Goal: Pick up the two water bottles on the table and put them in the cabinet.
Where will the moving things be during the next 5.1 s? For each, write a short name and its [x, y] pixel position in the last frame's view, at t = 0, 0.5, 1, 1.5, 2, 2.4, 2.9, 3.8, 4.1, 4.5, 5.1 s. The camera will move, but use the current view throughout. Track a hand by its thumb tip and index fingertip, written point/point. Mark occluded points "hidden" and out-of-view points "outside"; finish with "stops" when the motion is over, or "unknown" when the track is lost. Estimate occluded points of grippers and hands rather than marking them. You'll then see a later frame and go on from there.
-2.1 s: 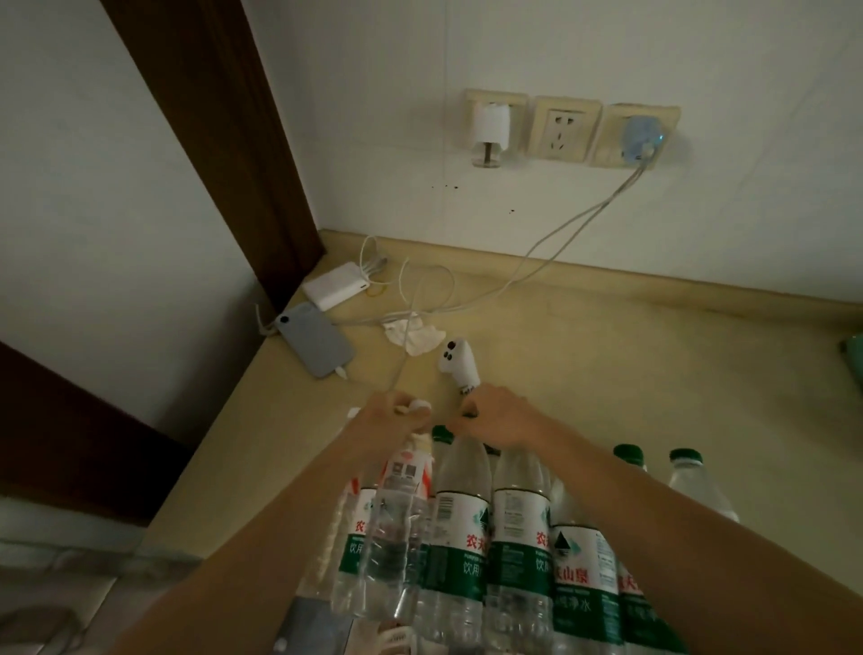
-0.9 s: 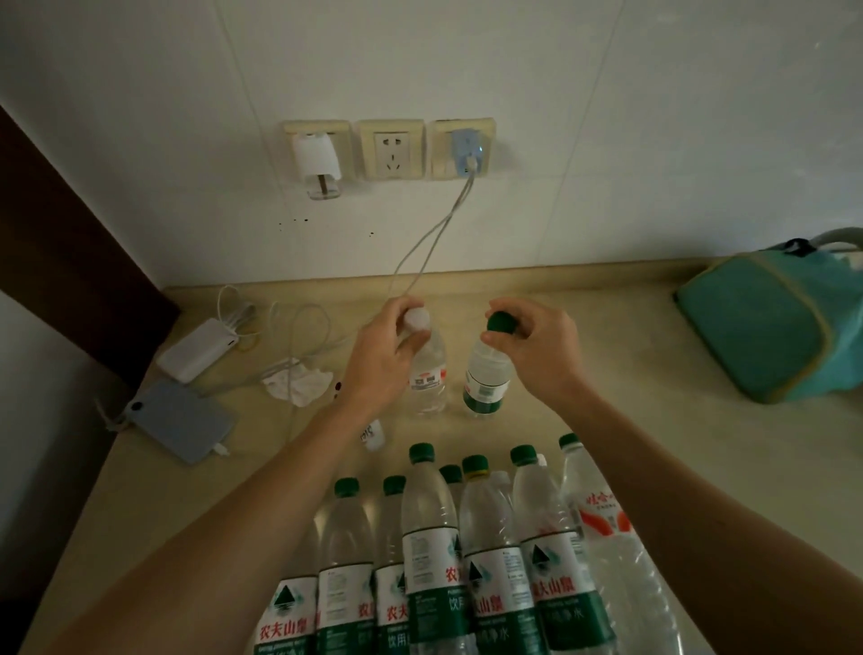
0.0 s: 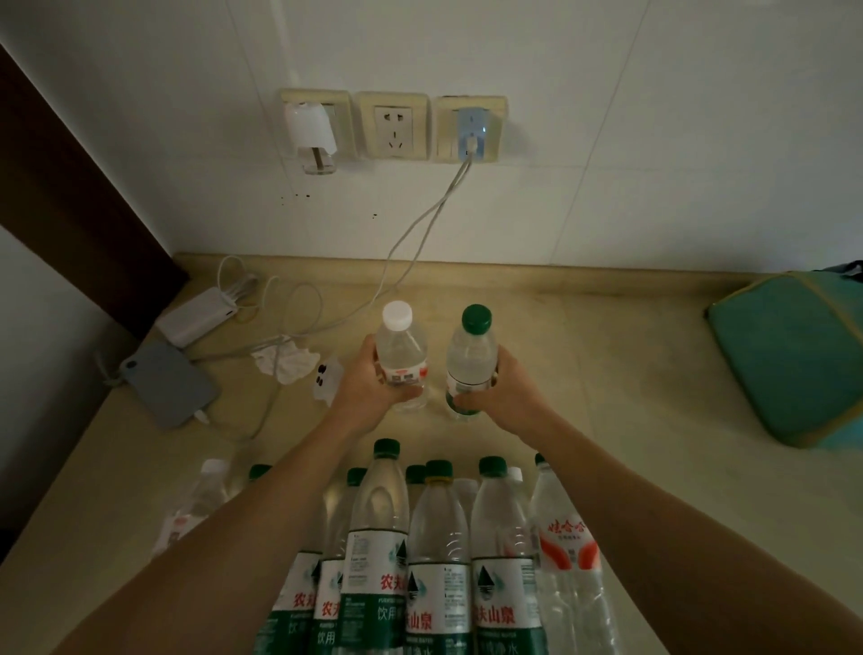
white-capped bottle with red QR-code label: [402, 358] [395, 327] hidden hidden hidden hidden hidden hidden hidden hidden hidden
green-capped bottle with green label: [471, 362] [557, 321] hidden hidden hidden hidden hidden hidden hidden hidden hidden
green-capped bottle with green label: [375, 556] [375, 556] [375, 556] [375, 556] [375, 556] [375, 556] [375, 556] [375, 556] [375, 556] [376, 570] [361, 452]
green-label bottle with yellow neck ring: [438, 570] [438, 570] [438, 570] [438, 570] [438, 570] [438, 570] [438, 570] [438, 570] [438, 570] [438, 598] [452, 447]
left hand: [423, 390]/[399, 344] [438, 351]/[400, 282] unknown
right hand: [449, 400]/[469, 354] [504, 367]/[553, 299] unknown

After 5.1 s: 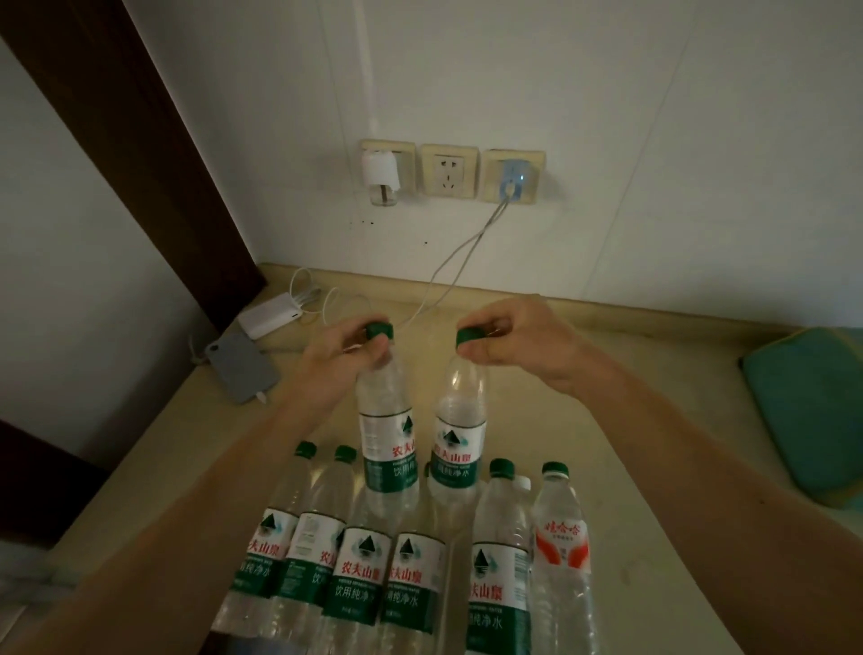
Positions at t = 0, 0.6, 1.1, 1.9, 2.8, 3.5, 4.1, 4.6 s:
green-capped bottle with green label: [387, 425] [450, 378] [450, 380] [443, 377] hidden hidden hidden hidden
green-label bottle with yellow neck ring: [460, 425] [508, 381] [507, 383] [505, 381] hidden hidden hidden hidden
left hand: [385, 339]/[390, 319] [454, 354]/[444, 323] [457, 360]/[446, 328] [467, 403]/[438, 369] unknown
right hand: [462, 355]/[458, 331] [498, 350]/[504, 320] [494, 378]/[507, 334] [483, 412]/[501, 375] unknown

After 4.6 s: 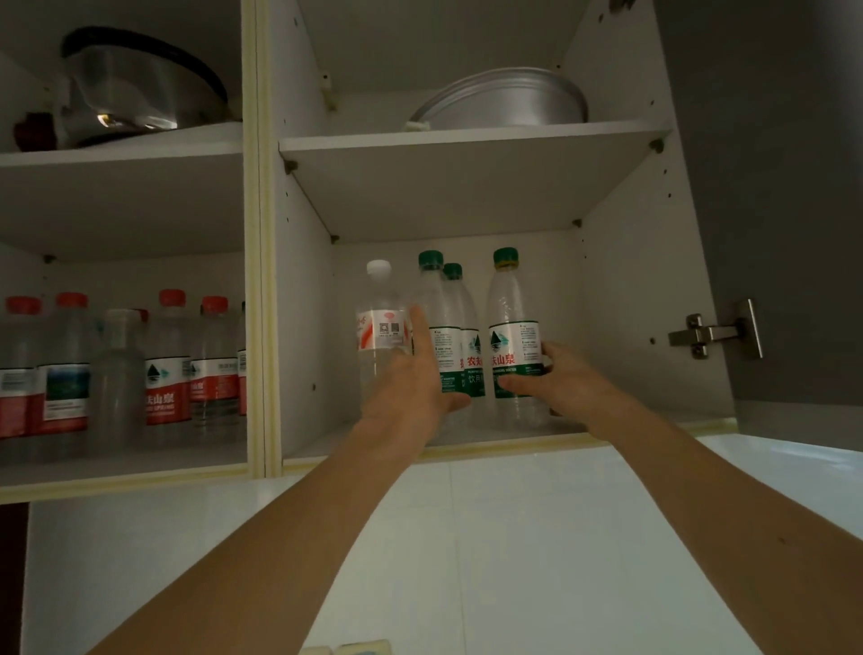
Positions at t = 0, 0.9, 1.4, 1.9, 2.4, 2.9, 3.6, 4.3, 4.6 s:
green-capped bottle with green label: [438, 344] [453, 360] stops
left hand: [468, 401]/[416, 302] [458, 408]/[440, 389] outside outside outside outside outside outside outside
right hand: [497, 381]/[510, 351] [531, 389]/[535, 364] outside outside outside outside outside outside outside

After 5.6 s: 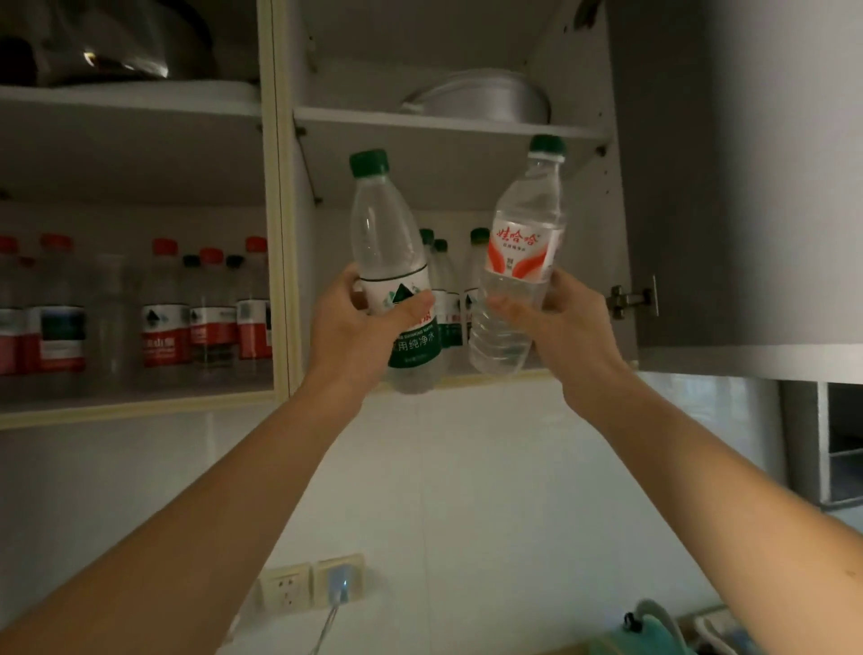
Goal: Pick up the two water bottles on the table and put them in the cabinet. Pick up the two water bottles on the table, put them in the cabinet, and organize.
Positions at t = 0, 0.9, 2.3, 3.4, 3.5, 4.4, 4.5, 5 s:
green-capped bottle with green label: [395, 274] [418, 299] [437, 296] stops
green-capped bottle with red label: [519, 259] [500, 293] [487, 297] stops
left hand: [428, 297]/[393, 272] [445, 307]/[424, 311] [415, 407]/[404, 394] outside outside outside outside outside
right hand: [493, 296]/[510, 272] [490, 310]/[498, 295] [460, 420]/[458, 419] outside outside outside outside outside

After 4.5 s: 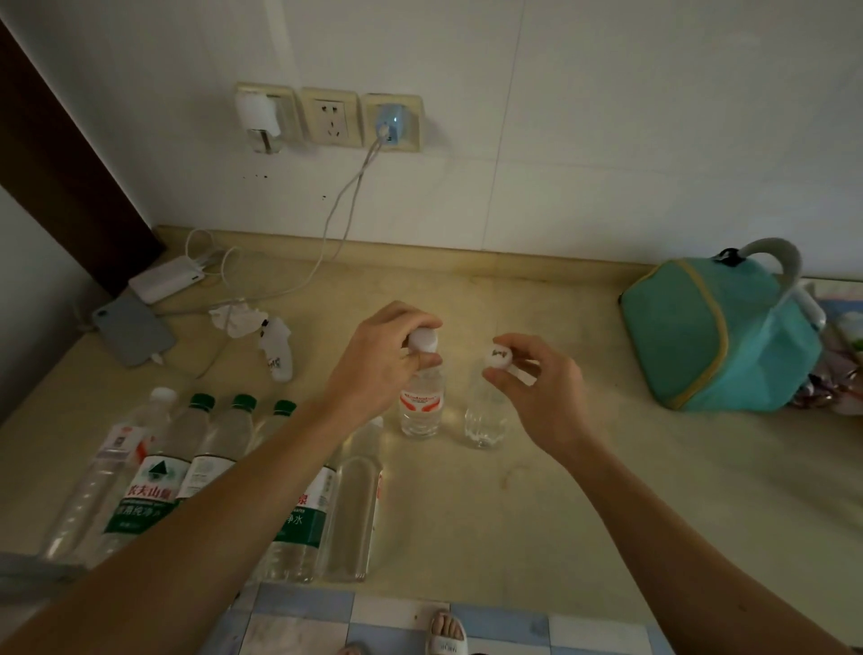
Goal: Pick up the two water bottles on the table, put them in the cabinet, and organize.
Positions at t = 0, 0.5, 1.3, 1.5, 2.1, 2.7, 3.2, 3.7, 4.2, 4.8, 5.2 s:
white-capped bottle with red Wahaha label: [422, 386] [424, 380] [394, 271] [349, 26] hidden hidden hidden hidden hidden hidden hidden
clear unlabeled bottle with white cap: [489, 398] [499, 394] [531, 304] [616, 97] hidden hidden hidden hidden hidden hidden hidden
left hand: [439, 360]/[438, 325] [454, 411]/[418, 345] [434, 325]/[405, 263] [441, 154]/[358, 17] unknown
right hand: [482, 371]/[492, 342] [474, 437]/[500, 391] [480, 336]/[514, 311] [507, 168]/[566, 118] unknown

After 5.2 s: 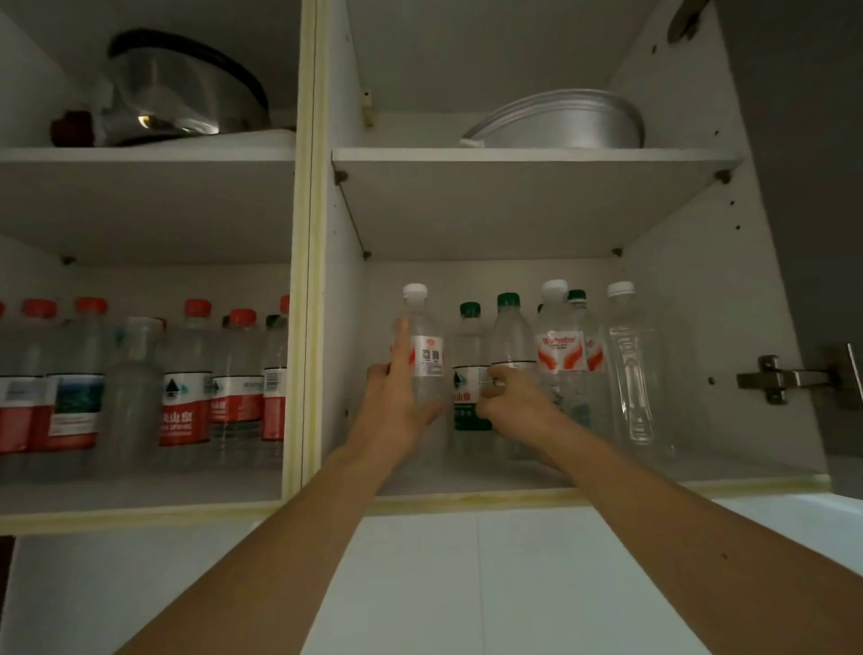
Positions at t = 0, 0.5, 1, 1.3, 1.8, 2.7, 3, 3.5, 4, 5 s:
white-capped bottle with red QR-code label: [422, 371] [415, 373] [402, 377] [384, 382] stops
green-capped bottle with green label: [469, 378] [468, 379] [456, 379] [455, 380] [456, 380] [443, 382] [425, 381] [425, 381] [442, 375] [442, 375]
white-capped bottle with red Wahaha label: [562, 367] [562, 367] [562, 367] [562, 367] [562, 367] [562, 367] [562, 367] [562, 367] [562, 367] [615, 370]
clear unlabeled bottle with white cap: [632, 371] [632, 371] [632, 371] [632, 371] [632, 371] [632, 371] [632, 371] [632, 371] [632, 371] [661, 367]
left hand: [445, 404]/[400, 313] [431, 407]/[396, 320] [425, 423]/[436, 324] [404, 424]/[418, 333] [377, 423]/[406, 348] [383, 415]/[389, 337] [389, 412]/[389, 336] [399, 404]/[395, 331] [526, 388]/[479, 340] [637, 417]/[628, 378]
right hand: [471, 410]/[473, 375] [451, 408]/[458, 400] [447, 403]/[460, 393] [446, 404]/[469, 380] [446, 404]/[470, 377] [436, 410]/[444, 395] [417, 409]/[426, 397] [429, 411]/[439, 409] [566, 361]/[570, 335] [655, 424]/[684, 357]

